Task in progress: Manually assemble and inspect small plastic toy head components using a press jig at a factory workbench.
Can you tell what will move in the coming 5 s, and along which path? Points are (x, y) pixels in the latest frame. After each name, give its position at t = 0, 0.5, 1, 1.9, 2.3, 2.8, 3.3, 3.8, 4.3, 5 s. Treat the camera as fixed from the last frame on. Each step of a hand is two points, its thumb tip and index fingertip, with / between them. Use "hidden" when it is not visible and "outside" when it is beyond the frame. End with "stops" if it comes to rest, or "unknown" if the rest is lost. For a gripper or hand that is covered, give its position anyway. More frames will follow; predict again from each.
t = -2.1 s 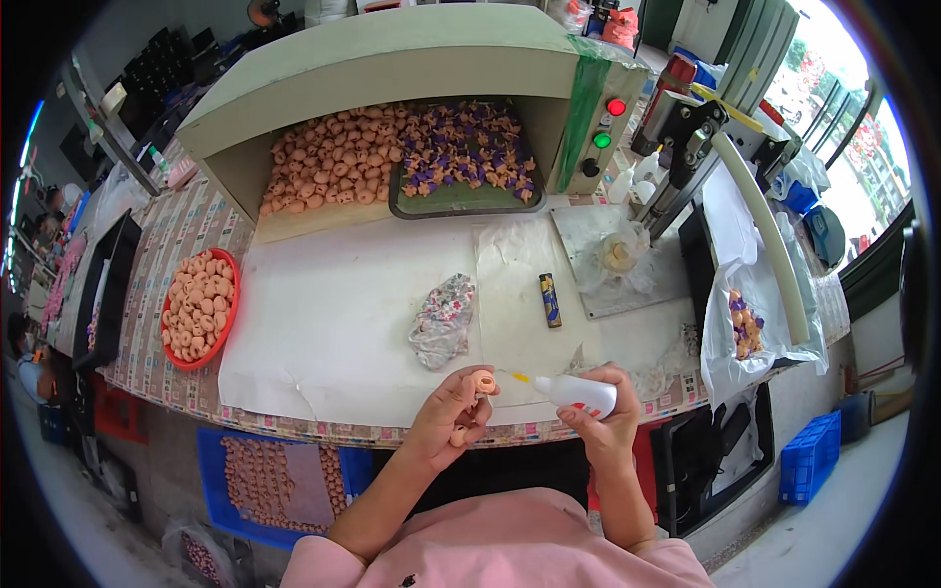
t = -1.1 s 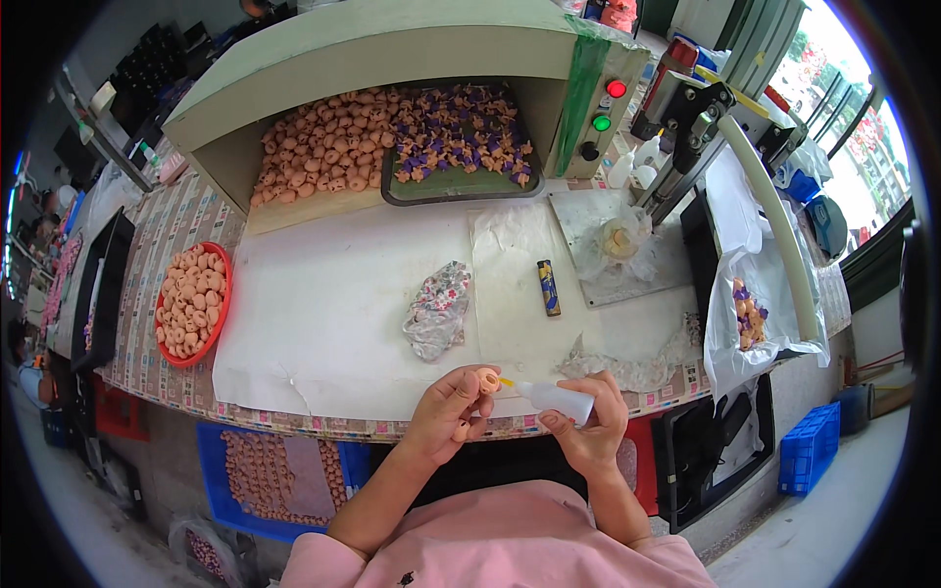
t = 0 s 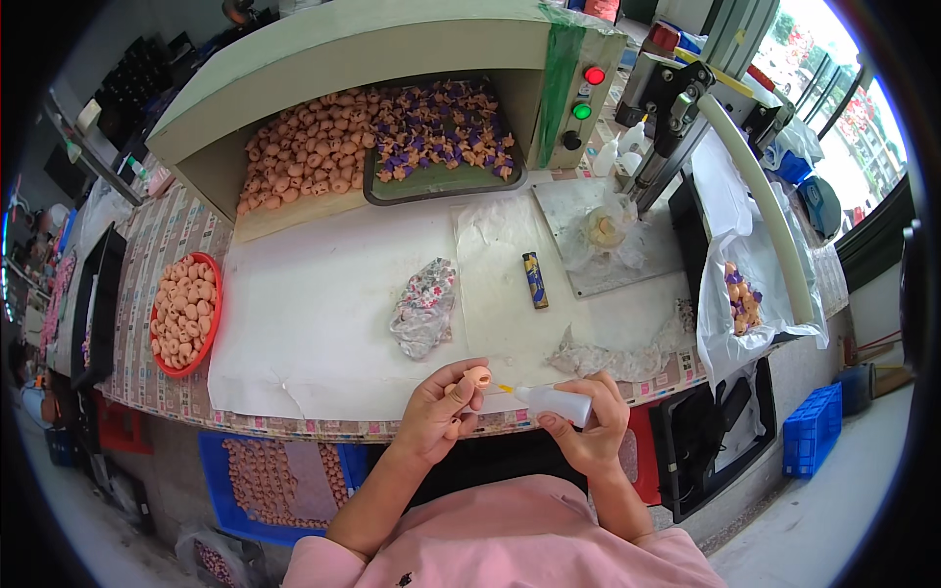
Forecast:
white glue bottle: (554, 404) (558, 379) (463, 298) stops
peach toy head: (478, 378) (469, 376) (411, 361) (421, 377) (470, 388) (489, 411) (495, 406) (504, 403) (478, 391) (456, 377)
purple and peach toy body: hidden hidden hidden (459, 228) (487, 389) (516, 412) (520, 410) (529, 408) (501, 387) (474, 366)
left hand: (466, 379)/(484, 366) (446, 372)/(472, 365) (382, 376)/(399, 352) (378, 385)/(402, 366) (449, 396)/(468, 380) (482, 417)/(488, 410) (488, 416)/(495, 408) (498, 414)/(503, 404) (477, 401)/(490, 394) (462, 399)/(480, 376)
right hand: (535, 417)/(561, 392) (534, 391)/(559, 369) (446, 303)/(450, 282) (463, 238)/(458, 227) (490, 393)/(481, 373) (521, 416)/(510, 397) (523, 416)/(513, 397) (525, 416)/(520, 397) (711, 229)/(718, 204) (638, 246)/(648, 234)

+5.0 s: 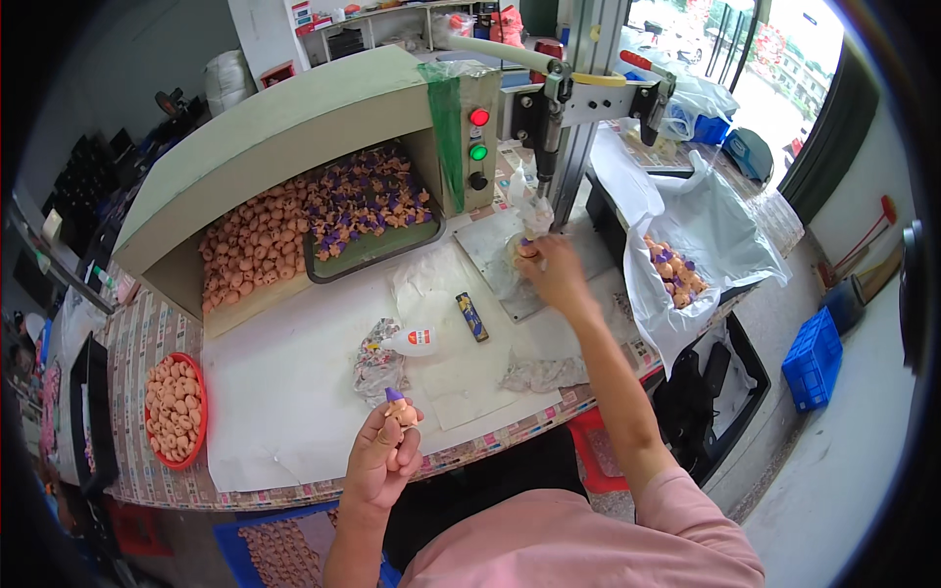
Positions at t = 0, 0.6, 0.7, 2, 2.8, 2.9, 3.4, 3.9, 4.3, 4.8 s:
white glue bottle: (412, 341) (412, 341) (412, 341) (412, 341) (412, 341) (412, 341) (412, 341) (403, 345) (467, 384) (466, 401)
cream press lever handle: (500, 51) (500, 51) (500, 51) (500, 51) (664, 68) (661, 112) (627, 169) stops
peach toy head: (403, 415) (411, 384) (436, 372) (524, 252) (519, 256) stops
purple and peach toy body: (394, 397) (429, 363) (461, 354) (533, 240) hidden hidden hidden hidden hidden hidden
peach toy head: hidden hidden hidden hidden hidden hidden (437, 345) (374, 418) (378, 407) (382, 404)
assembled purple and peach toy: (528, 248) (675, 260) (679, 258) hidden hidden hidden hidden hidden hidden hidden
left hand: (390, 424)/(403, 404) (432, 385)/(438, 366) (463, 376)/(468, 358) (547, 249)/(536, 240) (532, 255)/(523, 244) (528, 257)/(519, 243) (444, 348)/(452, 340) (361, 421)/(369, 397) (366, 415)/(371, 392) (376, 413)/(379, 394)
right hand: (526, 259)/(534, 245) (685, 277)/(684, 258) (689, 267)/(689, 253) (633, 252)/(629, 227) outside (771, 89)/(731, 100) (508, 341)/(500, 315) (391, 360)/(388, 329) (417, 408)/(430, 372) (413, 422)/(431, 392)

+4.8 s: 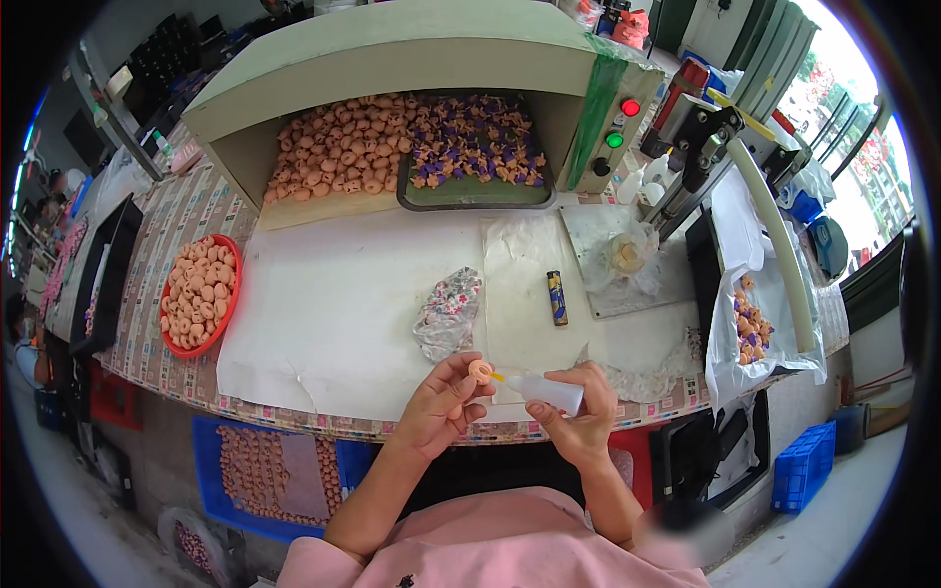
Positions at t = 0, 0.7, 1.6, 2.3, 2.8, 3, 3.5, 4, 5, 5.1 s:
white glue bottle: (548, 391) (551, 393) (550, 406) (518, 342) (498, 324) stops
peach toy head: (479, 370) (480, 372) (484, 376) (481, 377) (451, 379) (447, 382) (450, 378) (498, 403) (535, 415) (525, 415)
purple and peach toy body: hidden hidden hidden hidden hidden hidden (517, 241) (521, 402) (553, 404) (534, 399)
left hand: (471, 380)/(477, 358) (472, 380)/(474, 359) (482, 392)/(476, 365) (472, 392)/(471, 365) (436, 385)/(454, 362) (431, 386)/(450, 362) (433, 384)/(450, 360) (484, 403)/(499, 388) (526, 414)/(531, 403) (520, 413)/(526, 403)
right hand: (524, 406)/(552, 379) (528, 402)/(554, 379) (531, 412)/(555, 389) (512, 351)/(529, 326) (499, 188)/(492, 175) (490, 161)/(479, 146) (503, 246)/(498, 230) (524, 412)/(517, 390) (571, 401)/(567, 378) (647, 336)/(646, 311)

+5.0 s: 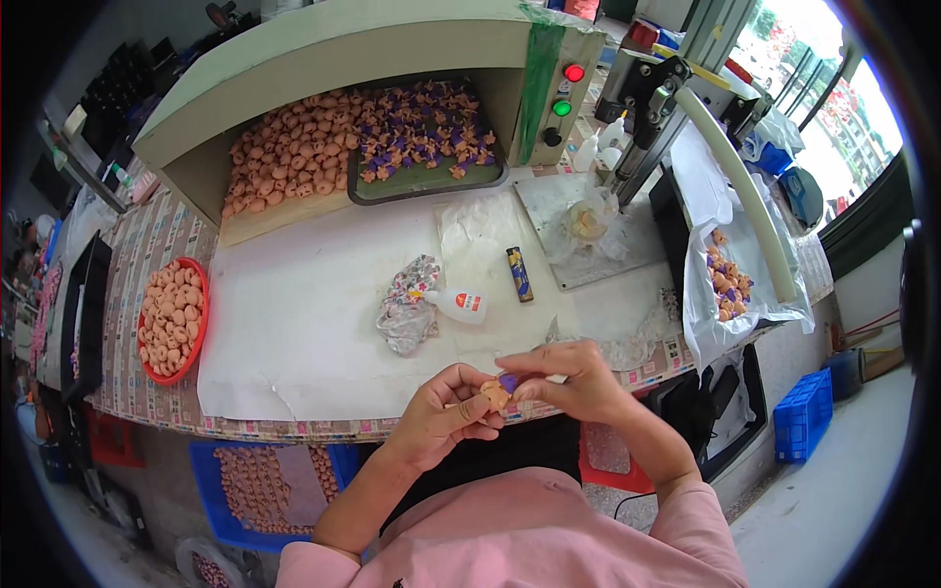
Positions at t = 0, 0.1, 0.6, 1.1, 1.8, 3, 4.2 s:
cream press lever handle: (745, 184) (745, 184) (745, 184) (745, 184) (745, 184) (756, 31) (784, 47)
peach toy head: (587, 222) (587, 222) (587, 222) (607, 229) hidden hidden hidden
peach toy head: (494, 395) (483, 397) (480, 399) (487, 393) (614, 219) (625, 232) (614, 230)
purple and peach toy body: (509, 382) (490, 379) (468, 384) (473, 374) (608, 207) (627, 226) hidden
left hand: (483, 395)/(489, 383) (477, 395)/(483, 384) (467, 406)/(482, 386) (474, 398)/(488, 376) (620, 226)/(612, 224) (610, 249)/(604, 224) (624, 230)/(609, 226)
right hand: (529, 377)/(520, 352) (600, 298)/(594, 271) (734, 77)/(731, 69) (642, 237)/(644, 222) (744, 290)/(746, 276) (791, 107)/(789, 85) unknown

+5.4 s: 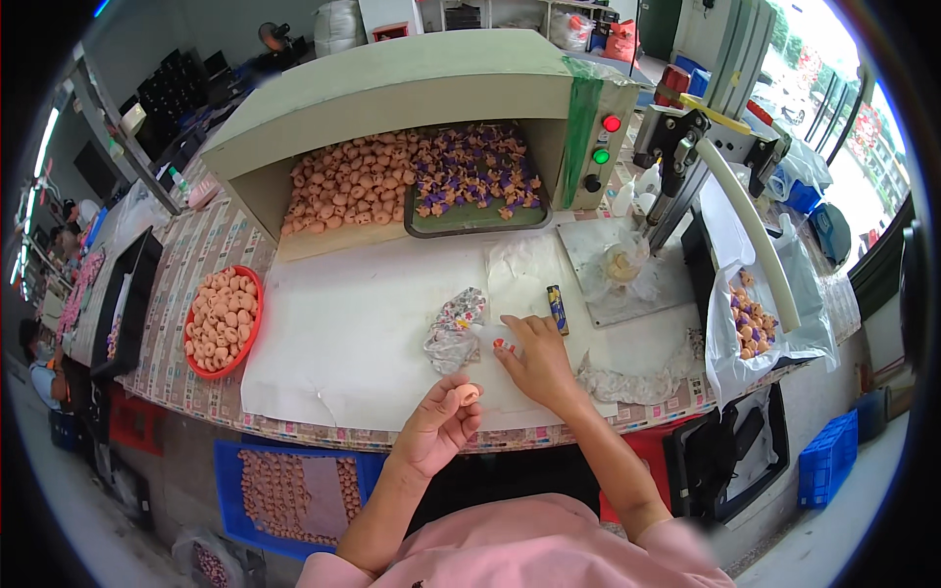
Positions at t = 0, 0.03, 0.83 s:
white glue bottle: (498, 341) (498, 343) (543, 390)
right hand: (509, 348)/(510, 322) (507, 351)/(509, 325) (530, 400)/(548, 379)

